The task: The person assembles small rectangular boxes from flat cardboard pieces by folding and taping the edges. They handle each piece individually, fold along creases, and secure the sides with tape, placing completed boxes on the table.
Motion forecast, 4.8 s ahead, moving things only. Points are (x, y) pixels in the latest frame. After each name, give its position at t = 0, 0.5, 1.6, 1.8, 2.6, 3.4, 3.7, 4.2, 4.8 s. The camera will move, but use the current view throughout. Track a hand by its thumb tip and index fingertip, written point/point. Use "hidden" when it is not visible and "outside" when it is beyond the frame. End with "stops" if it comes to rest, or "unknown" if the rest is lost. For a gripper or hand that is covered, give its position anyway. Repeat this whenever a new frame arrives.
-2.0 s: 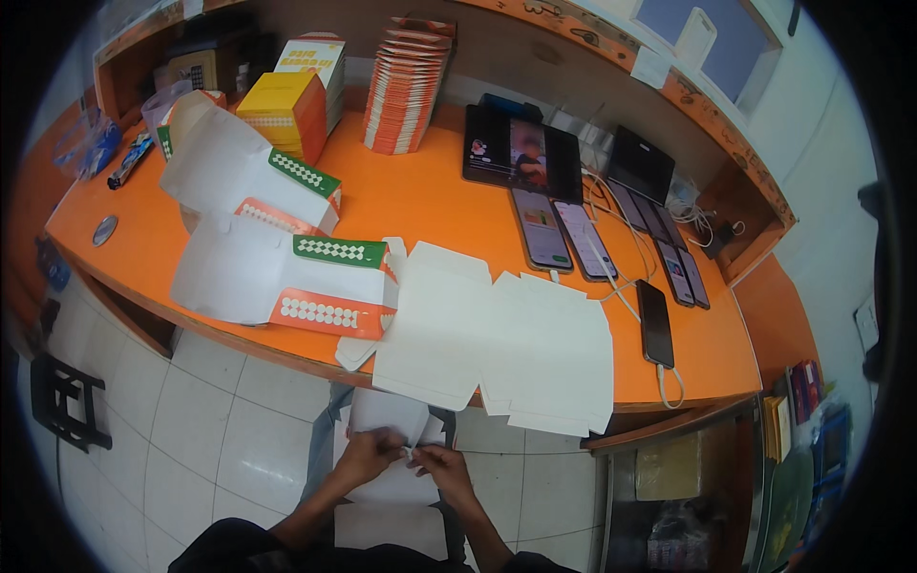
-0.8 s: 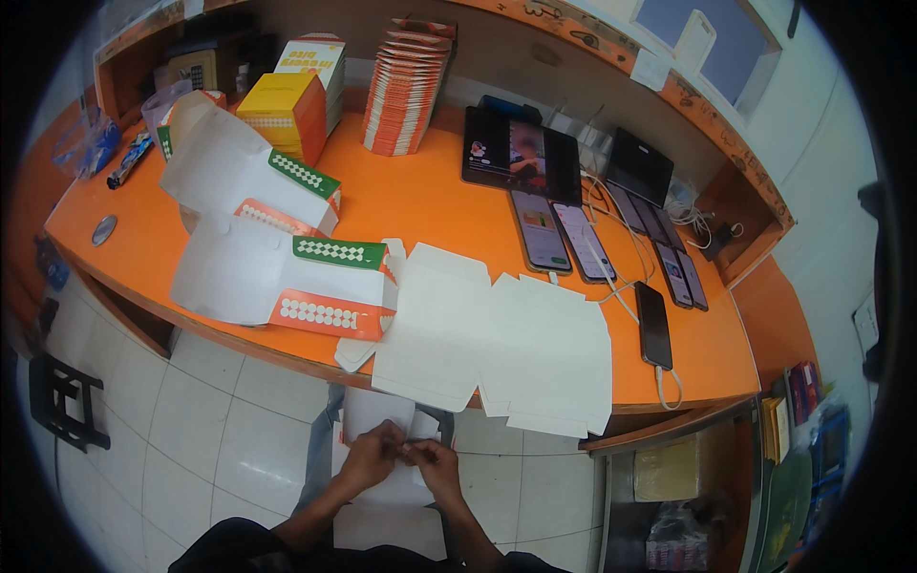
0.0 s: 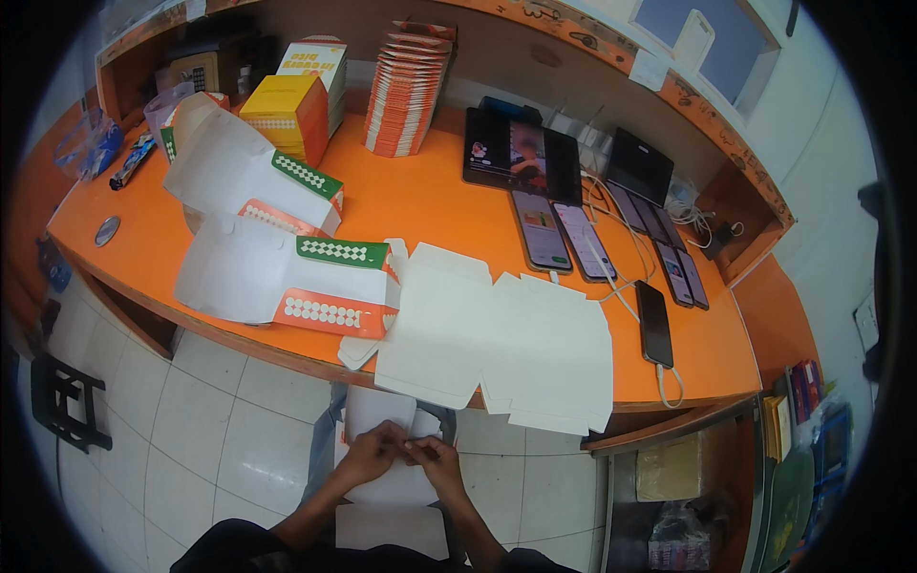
printed cardboard box blank: (383, 437) (380, 437) (353, 438) (352, 437) (351, 441) (361, 448) stops
left hand: (398, 447)/(399, 439) (398, 443)/(397, 436) (398, 433)/(375, 426) (393, 437)/(377, 428) (381, 436)/(369, 432) (390, 469)/(388, 448) (387, 452)/(385, 441) (394, 451)/(390, 440) (395, 450)/(392, 438)
right hand: (407, 445)/(405, 446) (402, 447)/(405, 443) (384, 473)/(389, 438) (382, 470)/(388, 435) (390, 453)/(394, 450) (402, 439)/(403, 441) stops

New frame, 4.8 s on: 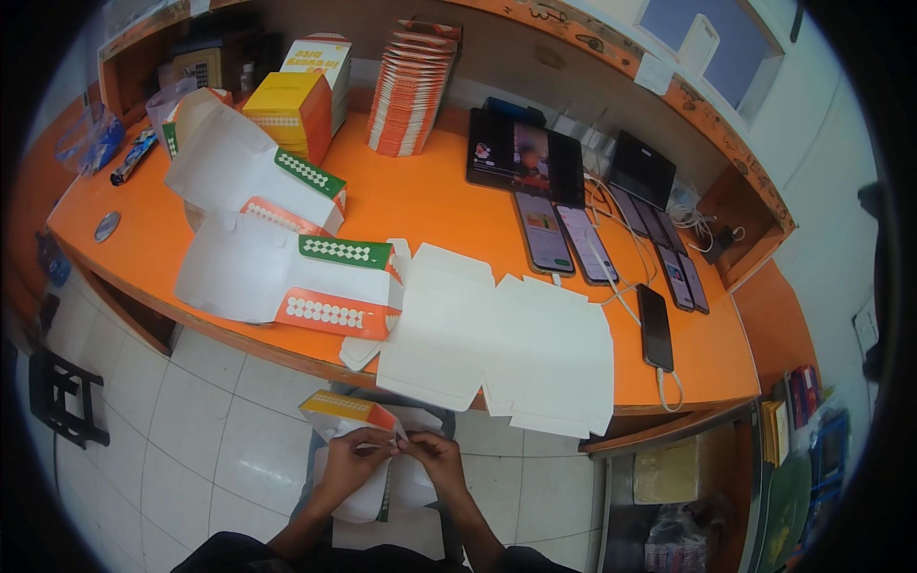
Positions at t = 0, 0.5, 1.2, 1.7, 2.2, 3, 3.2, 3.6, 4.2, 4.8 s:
printed cardboard box blank: (358, 451) (352, 454) (339, 449) (350, 459) stops
left hand: (394, 450)/(391, 439) (385, 441)/(378, 429) (375, 422)/(370, 426) (372, 421)/(371, 420) (380, 445)/(380, 433) (382, 444)/(382, 440) (383, 445)/(383, 440) (388, 449)/(390, 441) (382, 449)/(381, 441) (383, 448)/(379, 437)
right hand: (402, 444)/(399, 439) (389, 457)/(386, 436) (365, 477)/(379, 437) (382, 450)/(386, 424) (402, 436)/(402, 429) (394, 443)/(396, 435) (393, 444)/(394, 438) stops

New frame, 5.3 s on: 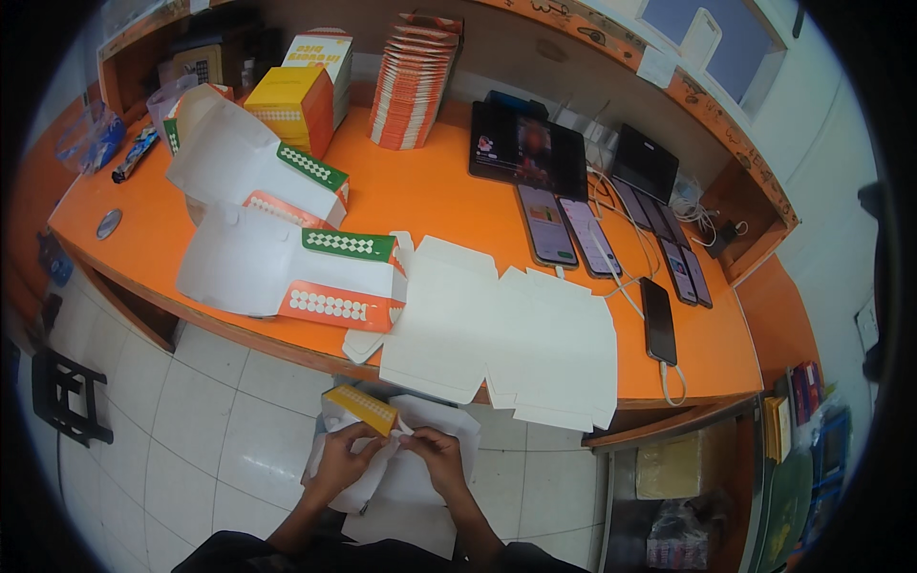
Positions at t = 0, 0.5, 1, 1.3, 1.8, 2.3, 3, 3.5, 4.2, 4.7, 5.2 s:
printed cardboard box blank: (351, 446) (346, 443) (351, 447) (348, 441) (356, 438) (350, 438) (356, 441) (412, 447) (368, 433) (381, 422) (382, 415)
left hand: (385, 445)/(381, 435) (376, 442)/(375, 434) (385, 444)/(388, 439) (385, 441)/(386, 431) (384, 446)/(387, 433) (395, 459)/(395, 432) (380, 468)/(386, 435) (387, 464)/(367, 421) (348, 421)/(338, 408) (369, 438)/(369, 431) (376, 453)/(374, 420)
right hand: (398, 440)/(398, 436) (391, 441)/(395, 442) (399, 441)/(401, 441) (398, 443)/(396, 440) (392, 441)/(405, 410) (391, 437)/(408, 402) (395, 436)/(406, 401) (432, 413)/(442, 403) (393, 452)/(403, 436) (395, 447)/(402, 425) (393, 447)/(404, 410)

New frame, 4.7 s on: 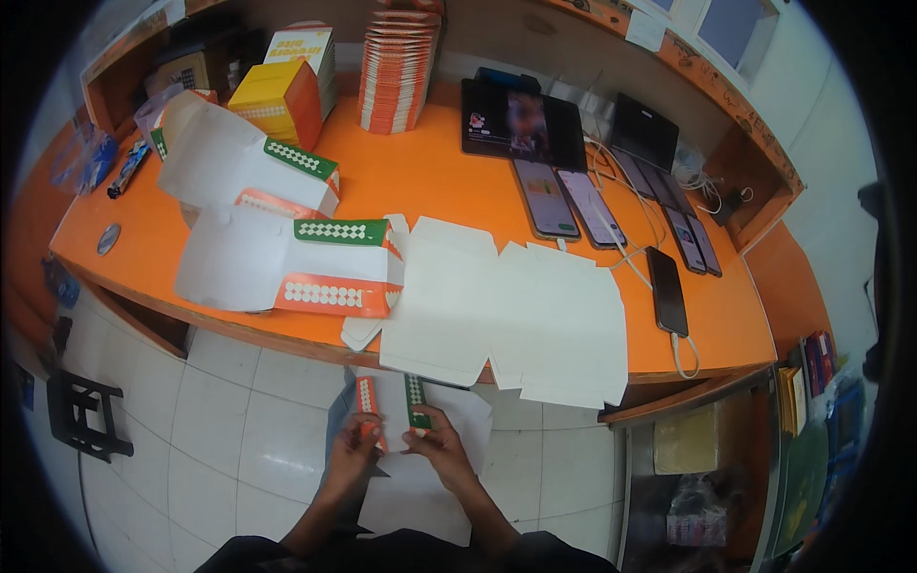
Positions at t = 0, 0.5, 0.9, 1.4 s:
printed cardboard box blank: (391, 410) (392, 402) (383, 400) (362, 393)

